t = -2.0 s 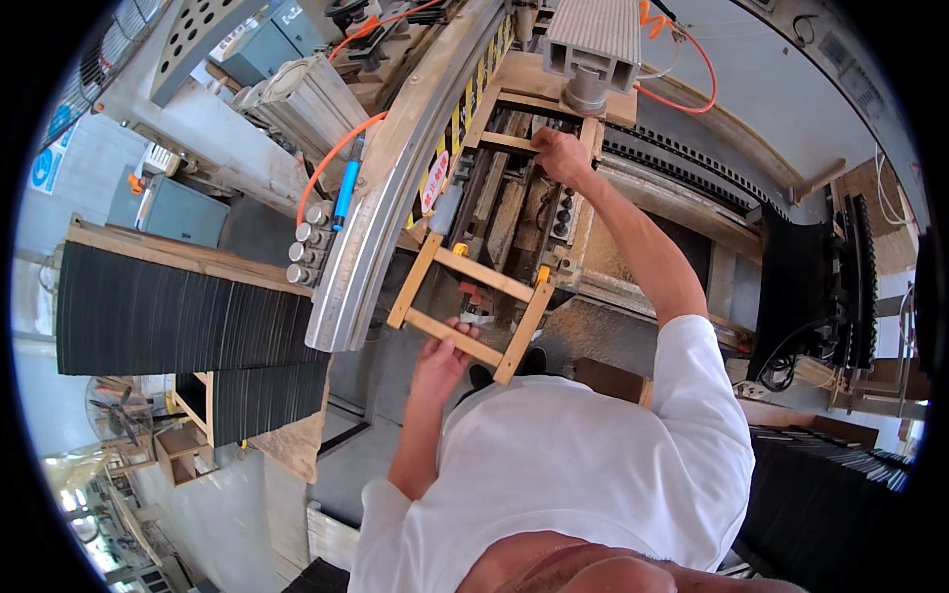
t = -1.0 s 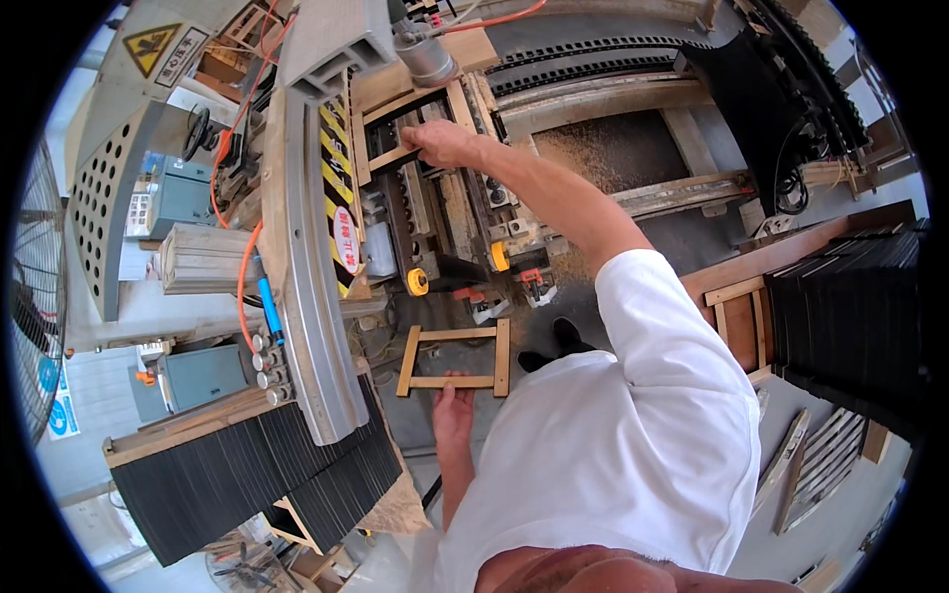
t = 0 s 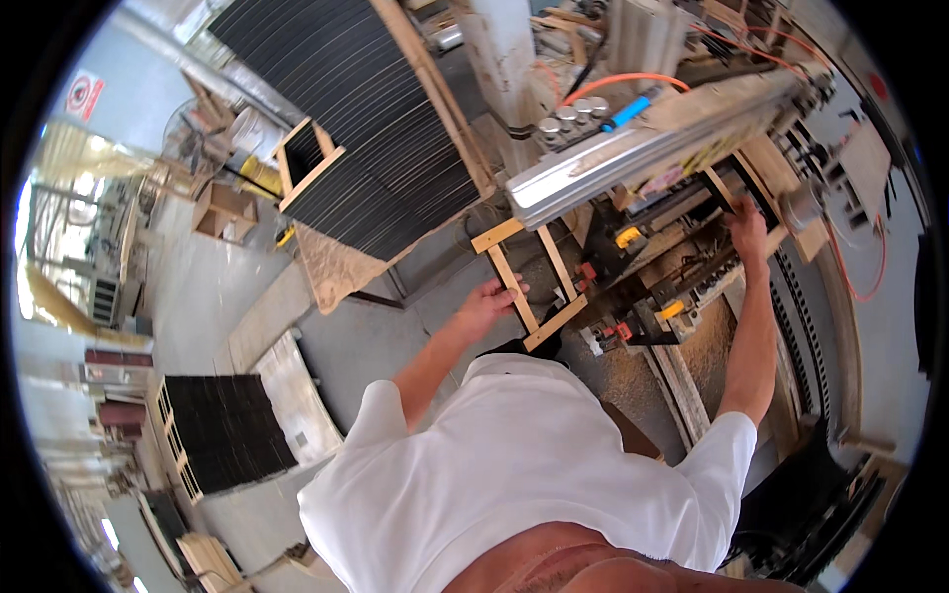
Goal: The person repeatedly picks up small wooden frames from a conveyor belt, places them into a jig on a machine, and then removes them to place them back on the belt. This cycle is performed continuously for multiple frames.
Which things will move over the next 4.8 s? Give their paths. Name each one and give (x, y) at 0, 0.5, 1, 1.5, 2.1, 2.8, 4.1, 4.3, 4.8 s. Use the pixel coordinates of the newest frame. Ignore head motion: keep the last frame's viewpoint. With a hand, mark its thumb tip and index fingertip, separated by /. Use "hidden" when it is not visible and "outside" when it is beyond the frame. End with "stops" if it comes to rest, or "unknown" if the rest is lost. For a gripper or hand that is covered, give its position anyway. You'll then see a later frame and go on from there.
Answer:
small wooden frame: (531, 279) (327, 224) (313, 150) (297, 153) stops
small wooden frame: (740, 196) (737, 190) (743, 201) (743, 201) (743, 201) (743, 201) (730, 223) (719, 218) (654, 282)
small wooden frame: (635, 537) (635, 537) (635, 537) (635, 537) (625, 535) (681, 513) (740, 218) (741, 211) (745, 203)
left hand: (513, 291)/(520, 280) (295, 255)/(304, 240) (285, 164)/(294, 165) (327, 175)/(324, 158) (405, 210)/(404, 188) (668, 253)/(667, 252) (702, 231)/(709, 230) (694, 224)/(700, 223) (607, 288)/(619, 278)
right hand: (729, 215)/(737, 202) (735, 212)/(743, 202) (686, 245)/(690, 241) (635, 388)/(642, 386) (603, 522)/(620, 525) (643, 524)/(656, 525) (720, 251)/(727, 233) (725, 244)/(729, 226) (730, 227)/(734, 210)

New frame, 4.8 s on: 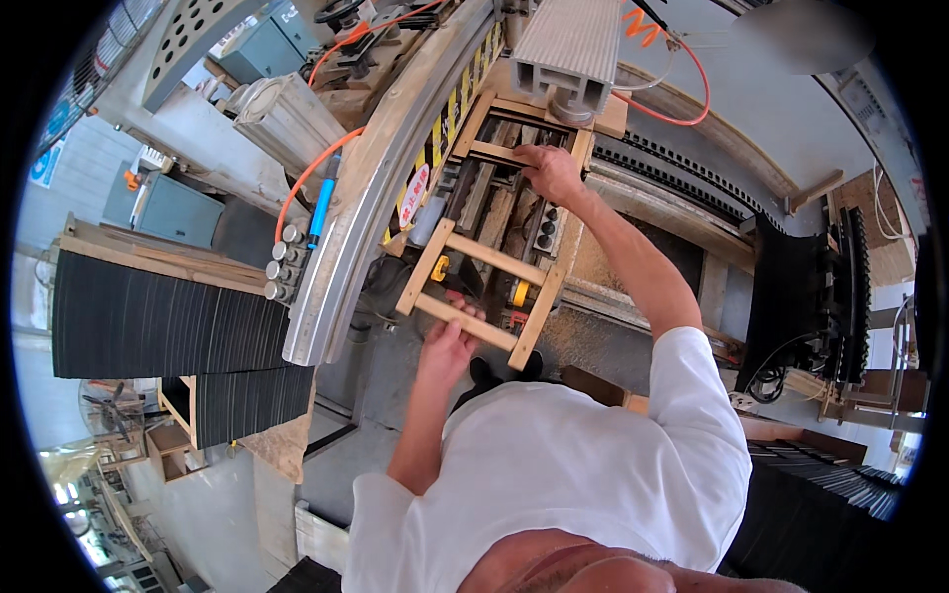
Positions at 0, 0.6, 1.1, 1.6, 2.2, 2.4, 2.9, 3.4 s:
small wooden frame: (482, 292) (439, 335) (429, 353) (437, 351) (419, 366) (399, 375) (223, 457) (177, 389)
left hand: (456, 321)/(461, 303) (421, 368)/(427, 350) (409, 374)/(416, 361) (415, 369)/(422, 359) (409, 381)/(411, 371) (390, 390)/(393, 380) (225, 483)/(222, 470) (173, 405)/(178, 400)
right hand: (528, 171)/(520, 154) (535, 172)/(527, 152) (524, 166)/(516, 146) (520, 166)/(515, 143) (523, 164)/(514, 138) (527, 161)/(516, 137) (527, 149)/(533, 116) (453, 272)/(462, 233)

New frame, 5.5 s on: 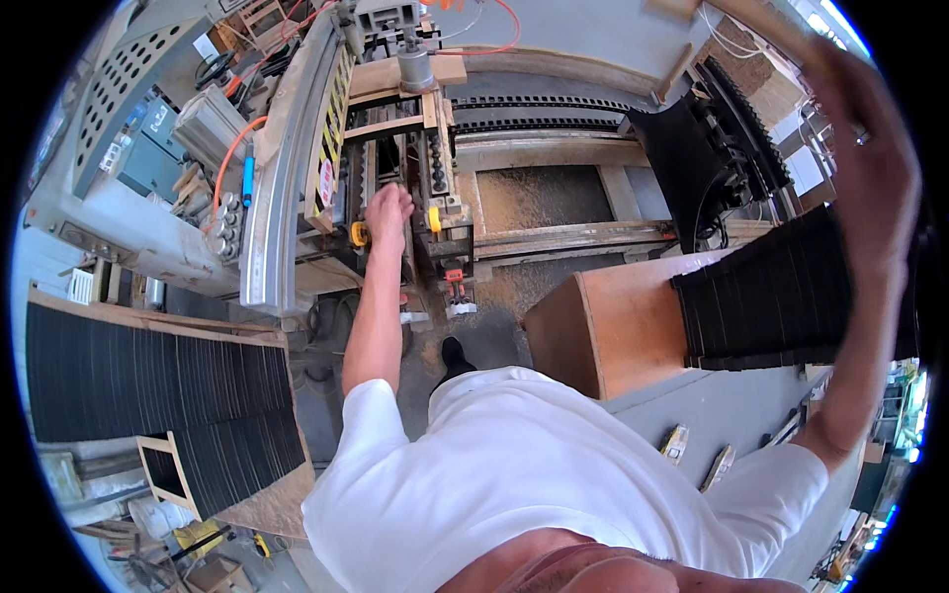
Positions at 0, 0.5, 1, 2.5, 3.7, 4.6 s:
small wooden frame: (391, 116) (389, 127) (398, 156) (385, 331) (229, 470) (159, 480)
small wooden frame: hidden (498, 118) (394, 146) (382, 119) (375, 113) (379, 119)
left hand: (388, 189)/(392, 189) (384, 141)/(387, 144) (393, 187)/(393, 175) (383, 364)/(380, 351) (248, 521)/(237, 507) (174, 480)/(157, 478)

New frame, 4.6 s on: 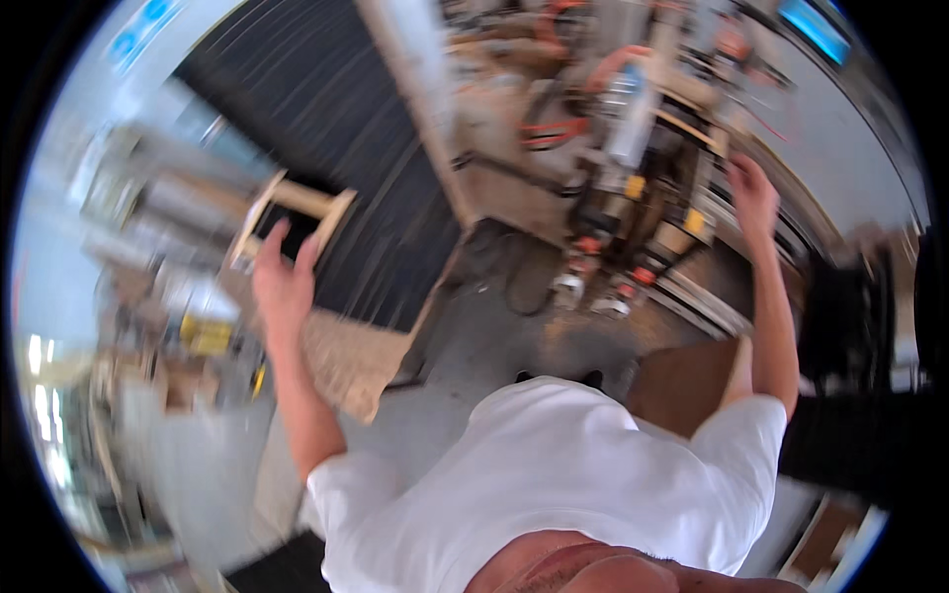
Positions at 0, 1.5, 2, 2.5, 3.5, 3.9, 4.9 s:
small wooden frame: (691, 116) (691, 116) (677, 117) (672, 134) (657, 200) (648, 219) (594, 250)
small wooden frame: hidden hidden (864, 204) (736, 149) (673, 117) (666, 115) (665, 116)
left hand: (307, 240)/(281, 227) (646, 199)/(637, 184) (662, 123)/(656, 136) (662, 154)/(662, 155) (630, 224)/(630, 214) (620, 247)/(621, 237) (577, 273)/(577, 264)

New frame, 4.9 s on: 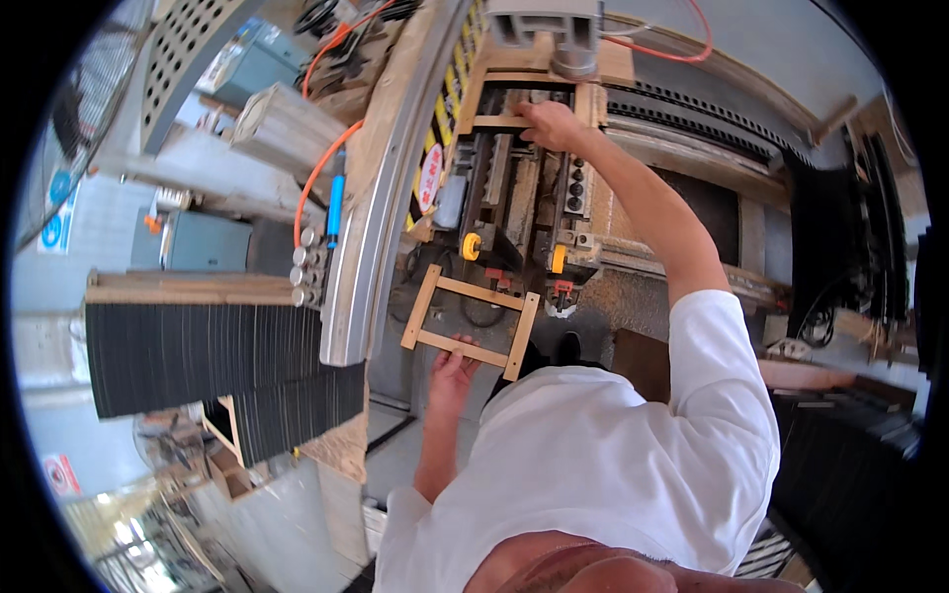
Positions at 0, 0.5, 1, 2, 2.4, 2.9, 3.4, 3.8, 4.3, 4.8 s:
small wooden frame: (470, 322) (441, 354) (253, 449) (216, 425) stops
small wooden frame: (526, 105) (525, 100) (517, 95) (529, 116) (529, 116) (529, 116) (529, 116) (531, 104) (526, 157) (515, 200)
small wooden frame: hidden hidden hidden hidden hidden hidden hidden (704, 185) (536, 147) (538, 109)
left hand: (458, 352)/(460, 337) (426, 377)/(427, 362) (254, 488)/(253, 477) (325, 415)/(335, 405) (479, 359)/(485, 349) (587, 347)/(591, 340) (531, 192)/(537, 190) (524, 113)/(532, 120) (532, 191)/(537, 178) (506, 224)/(508, 209)
right hand: (527, 135)/(522, 114) (533, 129)/(521, 104) (535, 121)/(534, 92) (616, 271)/(624, 243) unknown

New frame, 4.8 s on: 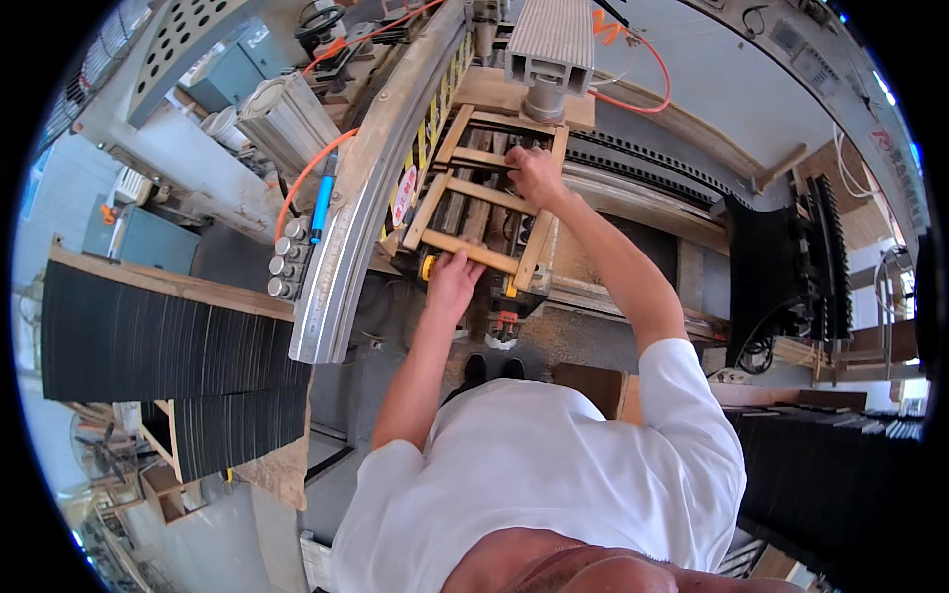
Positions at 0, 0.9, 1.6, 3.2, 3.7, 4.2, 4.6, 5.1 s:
small wooden frame: (474, 227) (437, 346) (342, 406) (157, 445) stops
small wooden frame: (501, 145) (492, 142) (491, 136) (500, 168) (500, 168) (500, 168) (500, 168) (479, 173)
small wooden frame: hidden hidden hidden hidden hidden hidden (711, 263) (541, 180)
left hand: (460, 251)/(463, 238) (416, 382)/(416, 366) (337, 438)/(331, 420) (181, 420)/(167, 409) (273, 401)/(254, 378) (480, 295)/(479, 283) (479, 168)/(481, 177) (484, 200)/(489, 194)
right hand: (513, 176)/(510, 164) (500, 170)/(489, 146) (503, 165)/(497, 136) unknown

